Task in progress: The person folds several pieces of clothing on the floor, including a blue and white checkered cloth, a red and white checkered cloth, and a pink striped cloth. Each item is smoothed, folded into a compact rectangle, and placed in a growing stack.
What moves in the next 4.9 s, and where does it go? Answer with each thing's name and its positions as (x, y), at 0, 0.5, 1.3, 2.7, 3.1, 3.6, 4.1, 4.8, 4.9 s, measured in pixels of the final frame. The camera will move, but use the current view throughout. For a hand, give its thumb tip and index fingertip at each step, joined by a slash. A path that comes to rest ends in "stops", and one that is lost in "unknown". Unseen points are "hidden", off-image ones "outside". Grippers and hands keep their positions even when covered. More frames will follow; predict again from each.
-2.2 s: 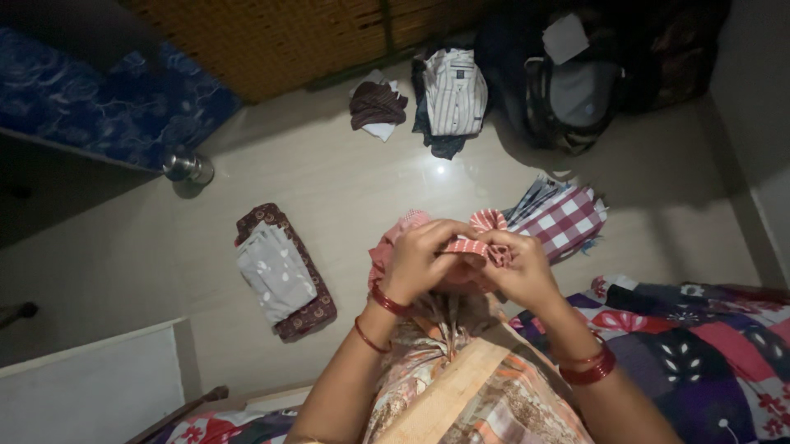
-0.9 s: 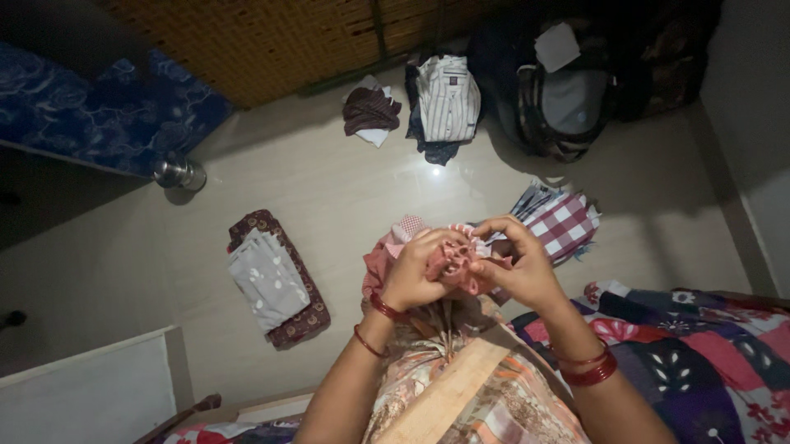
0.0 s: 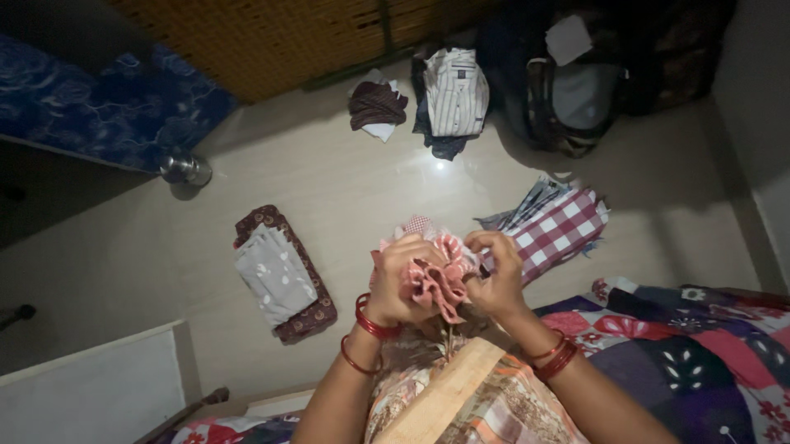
pink striped cloth: (437, 271) (414, 284) (403, 297) (378, 299) (367, 279) (377, 302) (360, 274) (396, 289) (390, 286)
left hand: (446, 296)/(440, 273) (419, 306)/(405, 289) (388, 339)/(379, 314) (372, 341)/(365, 312) (346, 310)/(355, 284) (376, 337)/(377, 304) (334, 308)/(324, 282) (405, 318)/(406, 281) (398, 315)/(397, 281)
right hand: (464, 264)/(476, 251) (500, 230)/(504, 227) (468, 254)/(472, 246) (432, 283)/(426, 275) (424, 279)/(424, 280) (404, 305)/(406, 290) (449, 285)/(437, 268) (420, 289)/(415, 278) (419, 290)/(418, 276)

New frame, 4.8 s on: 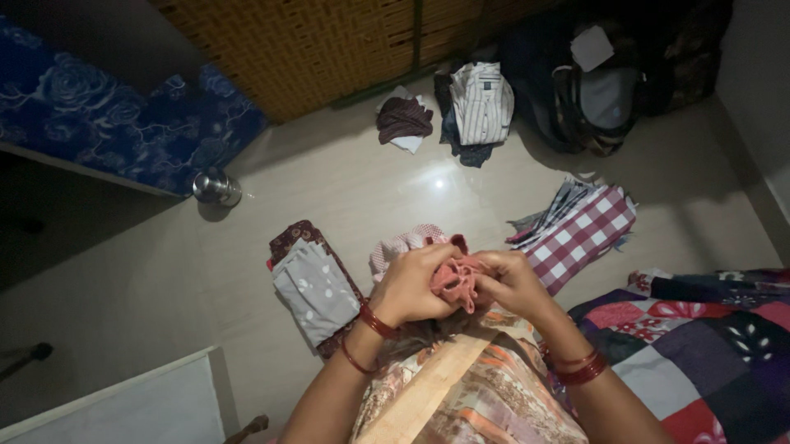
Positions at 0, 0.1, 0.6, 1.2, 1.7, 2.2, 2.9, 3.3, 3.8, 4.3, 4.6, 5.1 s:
pink striped cloth: (449, 274) (443, 270) (414, 255) (401, 238) (435, 249) (445, 269) (458, 292) (465, 298) (452, 215) (435, 241) stops
left hand: (465, 298)/(463, 262) (459, 294)/(455, 262) (403, 266)/(388, 237) (375, 243)/(358, 221) (435, 268)/(432, 239) (465, 284)/(453, 239) (416, 291)/(386, 221) (409, 273)/(422, 259) (388, 240)/(383, 239) (469, 276)/(457, 272) (464, 277)/(464, 273) (461, 276)/(461, 269)
right hand: (469, 274)/(462, 264) (468, 275)/(466, 262) (490, 277)/(474, 264) (531, 255)/(525, 236) (476, 273)/(479, 264) (447, 301)/(444, 290) (500, 330)/(491, 313) (502, 311)/(507, 305) (511, 233)/(510, 230) (474, 266)/(483, 274) (472, 272)/(470, 270) (464, 278)/(464, 266)

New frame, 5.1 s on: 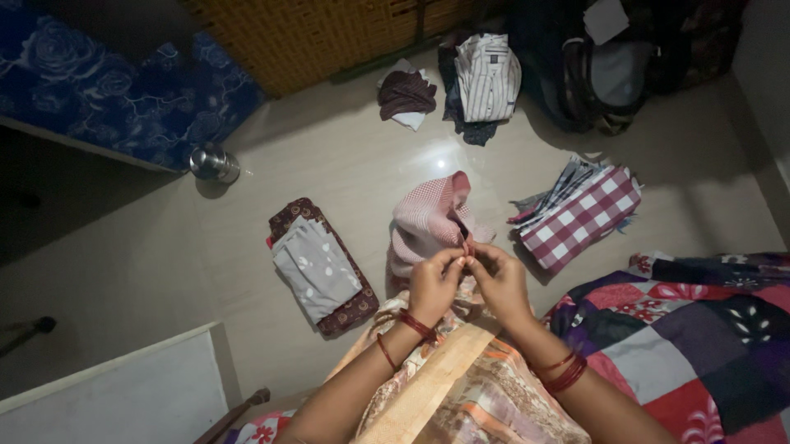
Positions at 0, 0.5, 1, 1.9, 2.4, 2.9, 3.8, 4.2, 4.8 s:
pink striped cloth: (434, 220) (438, 219) (442, 222) (469, 260) (480, 252) (483, 254) (469, 248) (470, 248) (449, 234)
left hand: (464, 258)/(464, 251) (459, 261)/(469, 258) (476, 278)/(481, 268) (441, 225)/(446, 216) (431, 232)/(441, 224) (476, 243)/(474, 231) (439, 252)/(443, 244) (443, 248)/(446, 241) (475, 253)/(478, 246)
right hand: (467, 259)/(467, 247) (471, 264)/(469, 252) (498, 299)/(489, 288) (544, 313)/(537, 308) (602, 262)/(602, 253) (552, 287)/(546, 276) (556, 264)/(552, 254) (570, 256)/(569, 249) (508, 292)/(511, 284)

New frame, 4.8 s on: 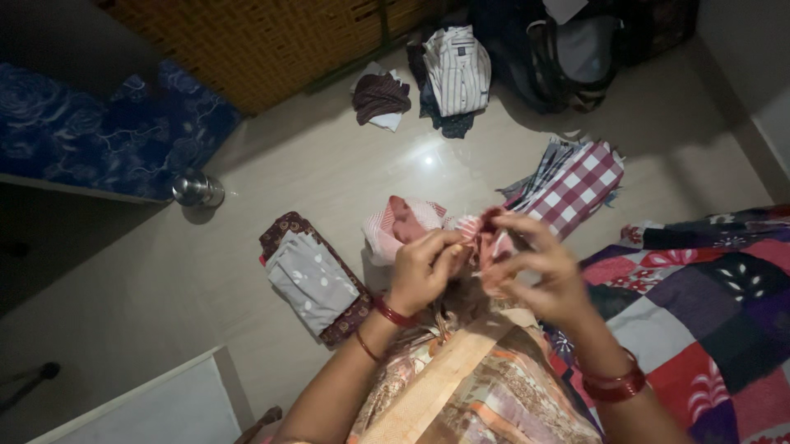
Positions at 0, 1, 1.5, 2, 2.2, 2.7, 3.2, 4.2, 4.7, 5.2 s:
pink striped cloth: (430, 229) (450, 252) (457, 250) (458, 242) (418, 232) (427, 229) (453, 243) (417, 224) (432, 219) (459, 240)
left hand: (458, 245)/(460, 237) (435, 283)/(436, 264) (422, 265)/(423, 257) (453, 258)/(451, 252) (478, 272)/(477, 263) (472, 270)/(470, 258) (443, 270)/(446, 260) (486, 251)/(487, 244) (482, 256)/(479, 232) (450, 265)/(454, 250)
right hand: (493, 281)/(495, 272) (498, 314)/(500, 305) (534, 279)/(540, 280) (523, 279)/(530, 273) (475, 309)/(474, 298) (469, 303)/(469, 294) (497, 302)/(501, 291) (478, 296)/(474, 279) (486, 287)/(484, 270) (520, 270)/(516, 254)

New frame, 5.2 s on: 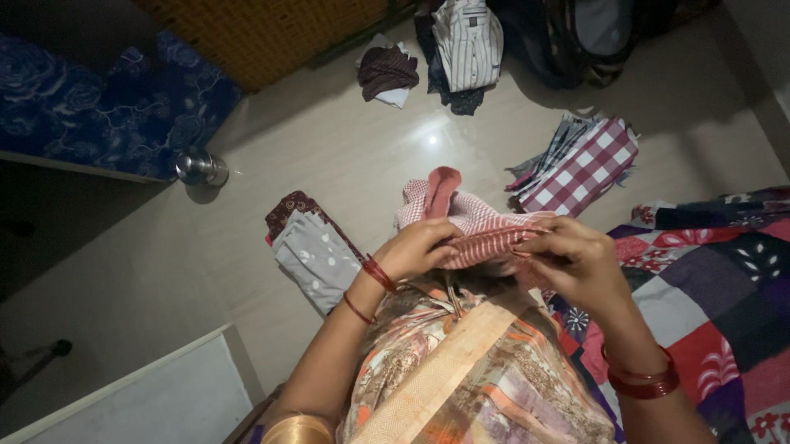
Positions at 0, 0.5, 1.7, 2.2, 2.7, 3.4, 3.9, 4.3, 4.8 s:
pink striped cloth: (464, 227) (483, 225) (478, 217) (472, 221) (483, 210) (533, 196) (542, 193) (486, 177) (421, 156)
left hand: (455, 252)/(459, 238) (435, 232)/(440, 220) (462, 240)/(456, 228) (411, 237)/(400, 232) (375, 209)/(375, 198) (334, 216)/(319, 203) (214, 195)/(227, 189) (183, 92)/(189, 104) (386, 181)/(382, 181)
right hand: (527, 259)/(523, 242) (568, 234)/(565, 222) (486, 261)/(483, 246) (491, 238)/(496, 228) (535, 217)/(532, 203) (631, 197)/(663, 181) (645, 214)/(695, 194) (696, 64)/(706, 63) (505, 169)/(511, 168)

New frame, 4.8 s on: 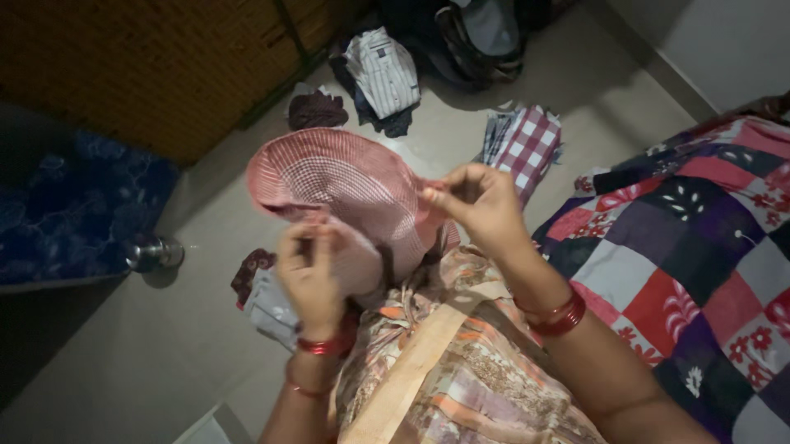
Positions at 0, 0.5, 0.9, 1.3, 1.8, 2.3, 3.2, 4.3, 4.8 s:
pink striped cloth: (352, 200) (386, 194) (417, 193) (417, 215) (401, 234) (398, 233) (363, 231) (363, 200) (409, 219)
left hand: (325, 231)/(322, 232) (412, 240)/(408, 239) (404, 233)/(405, 231) (410, 237)/(402, 232) (377, 225)/(374, 223) (364, 227)/(357, 220) (248, 211)/(241, 209) (120, 211)/(115, 202) (170, 214)/(190, 212)
right hand: (431, 193)/(437, 191) (426, 234)/(425, 229) (417, 245)/(411, 224) (420, 254)/(412, 223) (427, 261)/(430, 234) (441, 263)/(439, 251) (484, 226)/(481, 218) (573, 113)/(579, 116) (638, 165)/(633, 168)

